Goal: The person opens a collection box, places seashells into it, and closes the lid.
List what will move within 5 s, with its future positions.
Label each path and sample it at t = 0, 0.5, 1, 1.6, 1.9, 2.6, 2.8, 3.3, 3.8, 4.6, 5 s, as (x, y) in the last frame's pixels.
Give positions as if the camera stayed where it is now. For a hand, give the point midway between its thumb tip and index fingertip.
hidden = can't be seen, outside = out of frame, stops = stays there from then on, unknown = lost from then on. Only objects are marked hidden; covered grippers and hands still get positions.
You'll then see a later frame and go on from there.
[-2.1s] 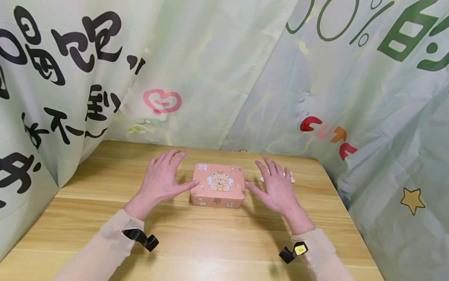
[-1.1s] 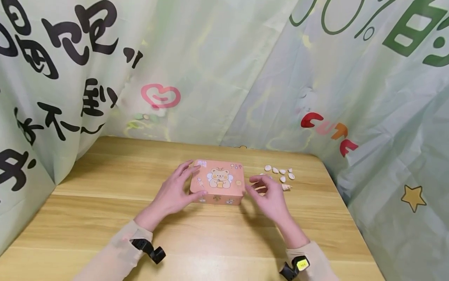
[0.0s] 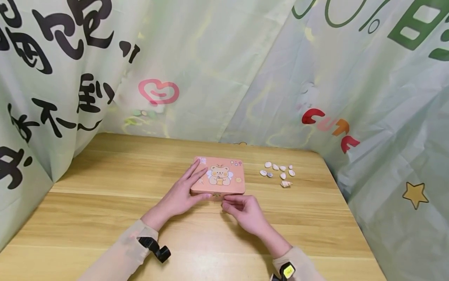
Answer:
right hand: (226, 204) (222, 204) (223, 206) (221, 202) (221, 203) (222, 199) (223, 197) (225, 190) (231, 184) (252, 172) (246, 173)

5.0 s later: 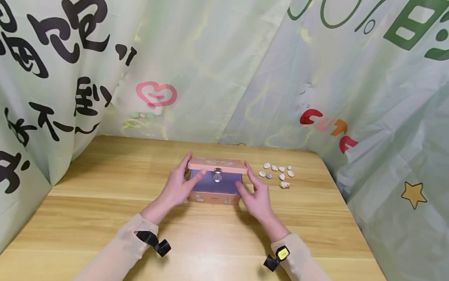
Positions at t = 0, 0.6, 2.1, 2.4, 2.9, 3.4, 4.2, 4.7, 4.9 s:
pink tin box with hinged lid: (217, 180) (217, 179) (217, 170) (217, 168) (217, 166) (216, 166) (216, 168) stops
left hand: (200, 161) (201, 159) (201, 148) (201, 146) (201, 144) (201, 145) (202, 147) stops
right hand: (245, 174) (245, 168) (242, 152) (241, 150) (240, 147) (239, 148) (239, 152) stops

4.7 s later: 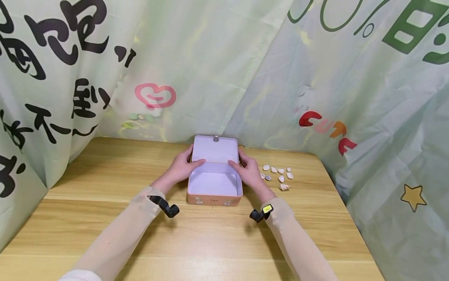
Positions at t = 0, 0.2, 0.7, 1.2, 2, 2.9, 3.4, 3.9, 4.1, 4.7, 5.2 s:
left hand: (202, 151) (202, 151) (202, 152) (199, 155) (200, 173) (201, 182) stops
right hand: (237, 154) (237, 155) (238, 155) (244, 156) (256, 167) (273, 172) (274, 175) (264, 176) (264, 177) (262, 176) (260, 171)

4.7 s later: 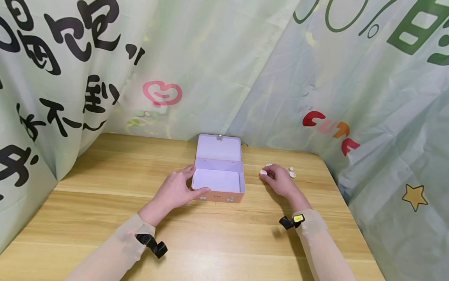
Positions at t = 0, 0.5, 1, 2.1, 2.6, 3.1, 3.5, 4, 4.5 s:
flat white seashell: (263, 173) (261, 168) (249, 164) (223, 167) (220, 170) (217, 187) stops
right hand: (265, 175) (263, 169) (250, 165) (224, 170) (221, 173) (225, 170) (237, 168) (258, 172) (279, 178)

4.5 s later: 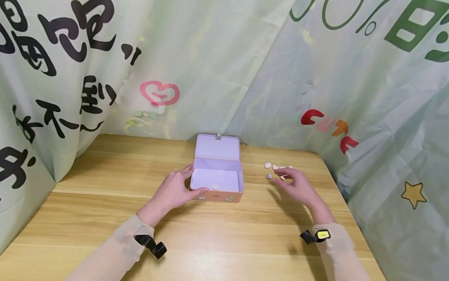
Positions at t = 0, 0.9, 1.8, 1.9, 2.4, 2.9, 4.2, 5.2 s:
small spiral conch shell: hidden (286, 184) (285, 184) (285, 183) (280, 172) (263, 166) (222, 167) (219, 180)
right hand: (277, 177) (289, 186) (286, 186) (286, 185) (281, 175) (263, 168) (223, 171) (218, 173)

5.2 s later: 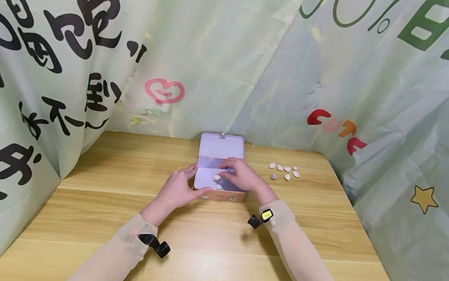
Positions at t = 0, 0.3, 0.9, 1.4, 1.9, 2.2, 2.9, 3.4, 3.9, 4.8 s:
gray-purple seashell: (273, 176) (273, 176) hidden hidden (274, 176) (273, 177) (271, 179) (271, 174) (261, 168) (233, 163)
right hand: (222, 172) (228, 170) (254, 167) (273, 171) (277, 177) (276, 178) (274, 179) (274, 175) (264, 167) (235, 165)

